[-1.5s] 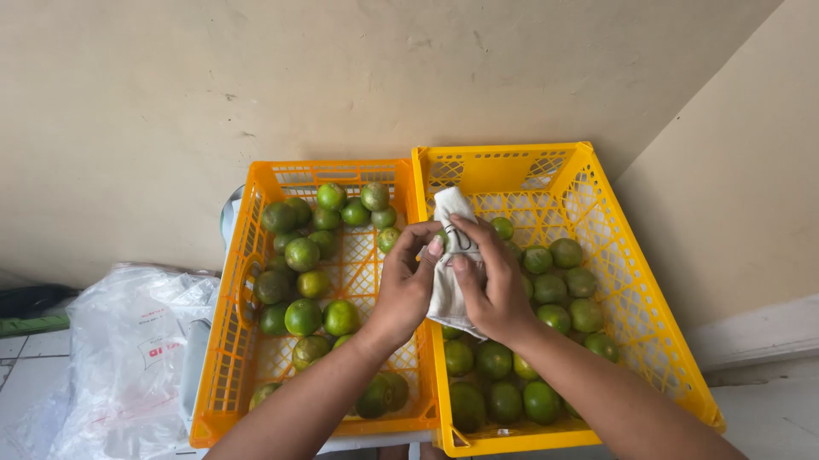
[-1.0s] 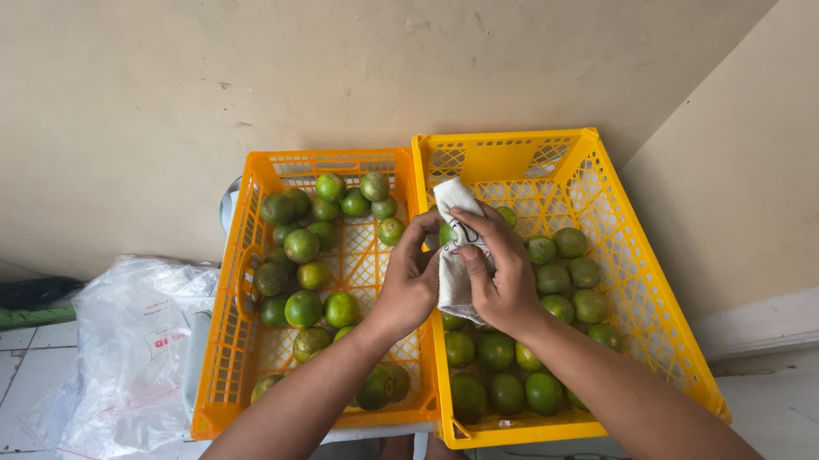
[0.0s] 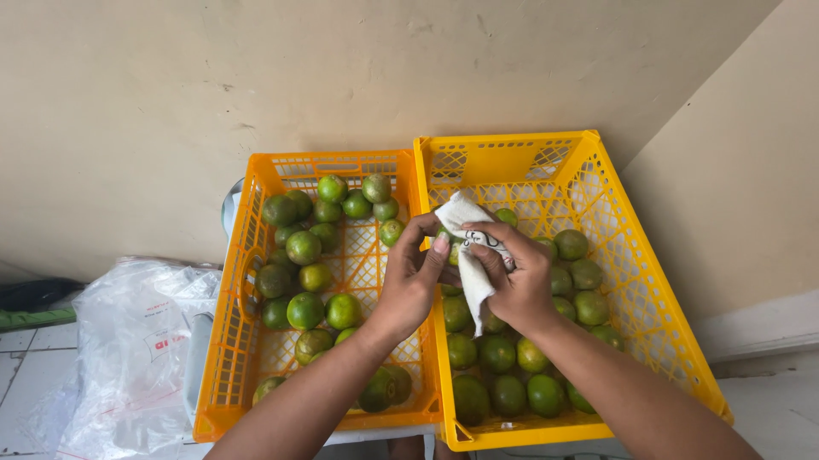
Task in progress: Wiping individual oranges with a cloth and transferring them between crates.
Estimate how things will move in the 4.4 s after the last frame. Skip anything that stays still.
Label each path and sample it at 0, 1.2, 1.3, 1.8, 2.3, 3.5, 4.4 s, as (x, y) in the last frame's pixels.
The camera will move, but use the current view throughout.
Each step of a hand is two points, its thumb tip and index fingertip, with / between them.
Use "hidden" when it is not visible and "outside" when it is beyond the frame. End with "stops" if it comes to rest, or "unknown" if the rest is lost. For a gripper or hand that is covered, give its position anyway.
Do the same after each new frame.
left hand: (441, 236)/(455, 220) (435, 234)/(443, 215) (432, 232)/(443, 219) (432, 236)/(437, 214) (445, 237)/(450, 209) (451, 251)/(459, 216) (461, 252)/(478, 225)
right hand: (472, 241)/(464, 230) (469, 243)/(464, 231) (448, 263)/(452, 231) (460, 251)/(455, 227) (468, 244)/(464, 221) (472, 243)/(466, 209) (489, 236)/(473, 207)

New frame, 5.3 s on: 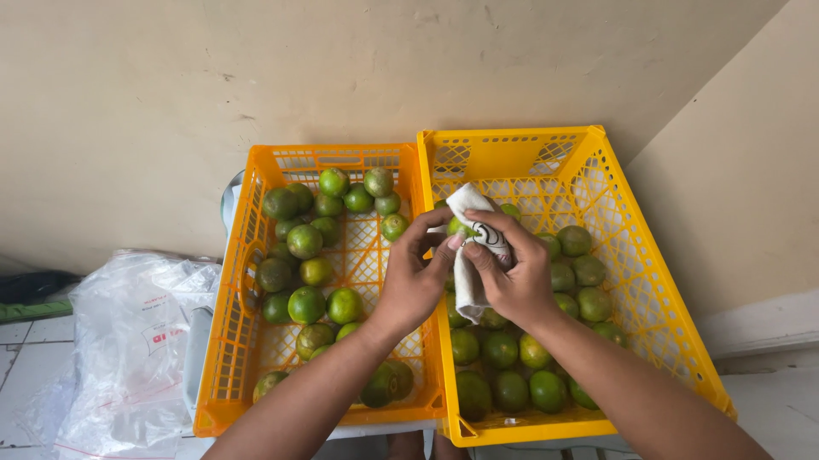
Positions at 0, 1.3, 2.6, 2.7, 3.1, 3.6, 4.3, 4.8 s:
left hand: (454, 238)/(455, 210) (438, 230)/(445, 209) (428, 224)/(441, 216) (430, 228)/(447, 224) (445, 234)/(454, 218) (429, 228)/(447, 216) (448, 235)/(455, 217) (425, 223)/(445, 208)
right hand: (470, 243)/(469, 217) (454, 247)/(463, 213) (471, 238)/(469, 222) (447, 258)/(459, 220) (449, 256)/(458, 216) (475, 235)/(471, 221) (478, 232)/(472, 221) (465, 240)/(468, 212)

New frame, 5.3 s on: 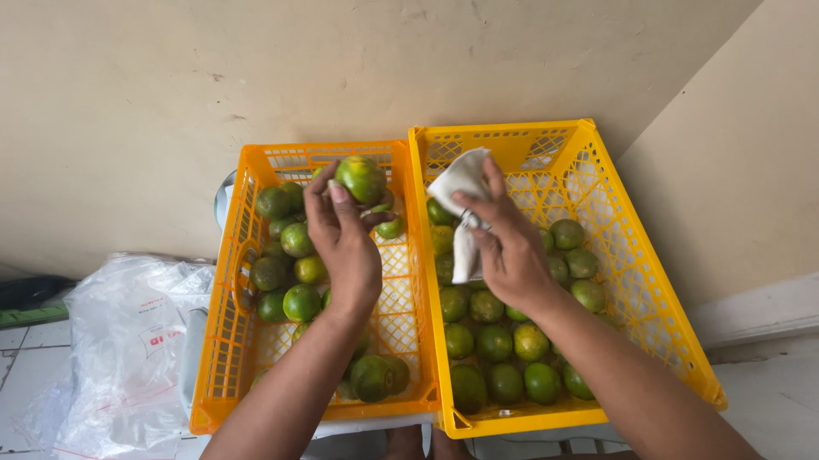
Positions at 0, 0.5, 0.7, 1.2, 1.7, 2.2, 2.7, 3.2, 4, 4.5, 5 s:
white printed cloth: (462, 204) (445, 283) (447, 291) (465, 291) (460, 295) (457, 305) (448, 302) (468, 230) (459, 243) (458, 242) (447, 240)
green orange with yellow patch: (360, 180) (417, 207) (444, 222) (535, 182) (530, 217) (522, 217) stops
dull green orange: (269, 273) (269, 273) (269, 273) (269, 273) (269, 273) (269, 273) (269, 273) (269, 273) (342, 259) (384, 251) (420, 231)
left hand: (333, 189)/(334, 162) (395, 206)/(403, 185) (421, 220)/(433, 198) (447, 239)/(448, 232) (476, 269)/(471, 255) (445, 244)/(450, 240) (407, 224)/(417, 215) (344, 235)/(316, 217) (317, 271)/(291, 230) (376, 199)/(386, 234) (412, 205)/(405, 202)
right hand: (476, 217)/(453, 194) (469, 229)/(454, 217) (444, 243)/(453, 186) (520, 191)/(543, 159) (530, 220)/(529, 208) (448, 242)/(458, 204) (432, 276)/(445, 241) (486, 222)/(495, 203) (468, 232)/(474, 231) (477, 237)/(477, 221) (479, 295)/(451, 254)

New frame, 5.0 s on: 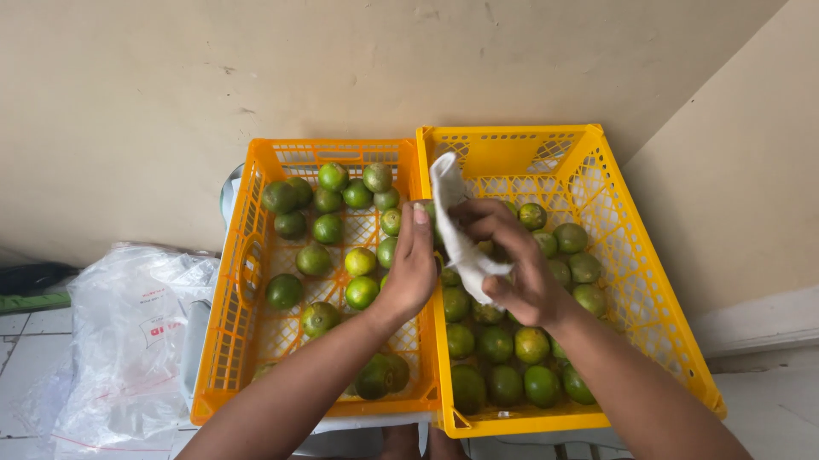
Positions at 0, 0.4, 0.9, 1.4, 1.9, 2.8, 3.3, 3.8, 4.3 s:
white printed cloth: (458, 233) (453, 247) (472, 232) (473, 236) (466, 245) stops
dull green orange: (431, 224) (439, 222) (474, 253) (459, 241) (451, 226) (456, 227) (446, 226) stops
left hand: (424, 198)/(414, 195) (446, 233)/(443, 201) (483, 273)/(468, 229) (466, 252)/(467, 222) (457, 242)/(450, 203) (452, 238)/(457, 213) (447, 233)/(450, 206) (430, 222)/(441, 200) (438, 229)/(440, 202)
right hand: (491, 287)/(461, 247) (473, 226)/(459, 198) (501, 216)/(503, 201) (491, 220)/(466, 190) (474, 231)/(457, 204) (476, 223)/(463, 200) (462, 234)/(456, 212) (476, 226)/(467, 206) (460, 239)/(454, 206)

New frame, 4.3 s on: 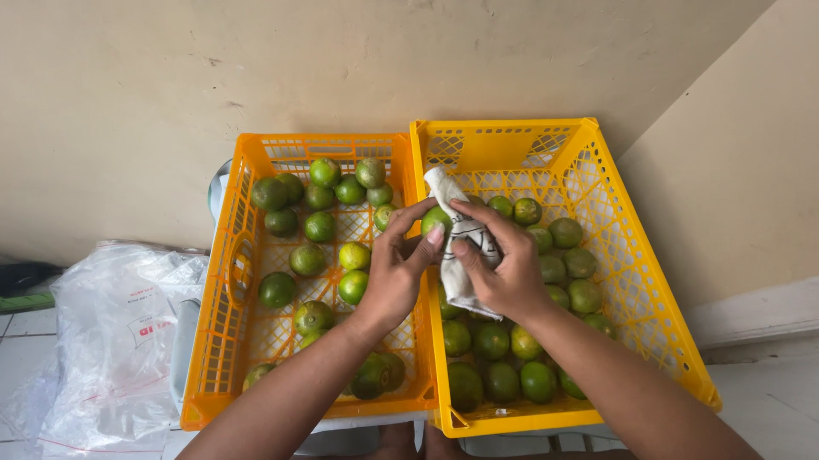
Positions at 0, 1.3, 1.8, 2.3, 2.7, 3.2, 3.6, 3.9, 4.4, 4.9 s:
left hand: (433, 230)/(435, 201) (423, 227)/(437, 217) (425, 228)/(438, 212) (438, 234)/(445, 216) (435, 234)/(445, 217) (430, 229)/(437, 218) (426, 227)/(440, 215) (423, 226)/(441, 214) stops

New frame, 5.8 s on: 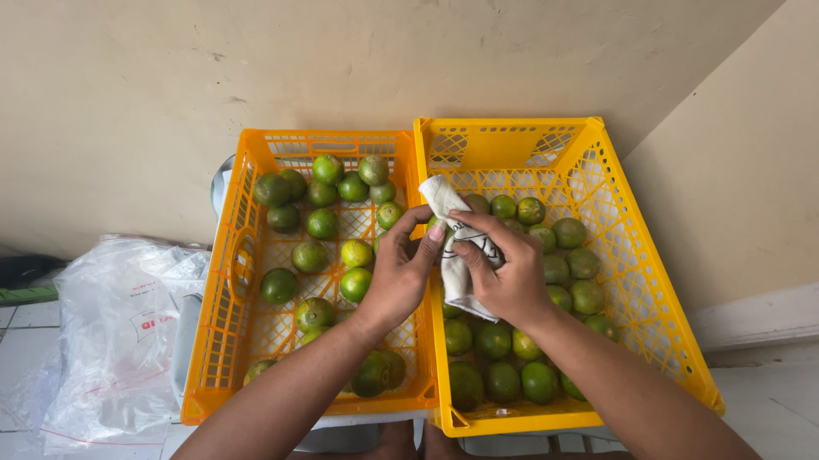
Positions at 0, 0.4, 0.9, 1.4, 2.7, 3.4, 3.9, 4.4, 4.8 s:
left hand: (433, 229)/(445, 210) (430, 230)/(445, 212) (434, 230)/(445, 209) (434, 229)/(445, 205) (432, 230)/(444, 212) (434, 229)/(447, 209) (447, 240)/(450, 212) (429, 227)/(438, 199) (440, 231)/(446, 208)
right hand: (459, 240)/(454, 217) (453, 245)/(454, 218) (450, 244)/(453, 216) (450, 244)/(453, 216) (465, 236)/(461, 212) (470, 231)/(462, 208) stops

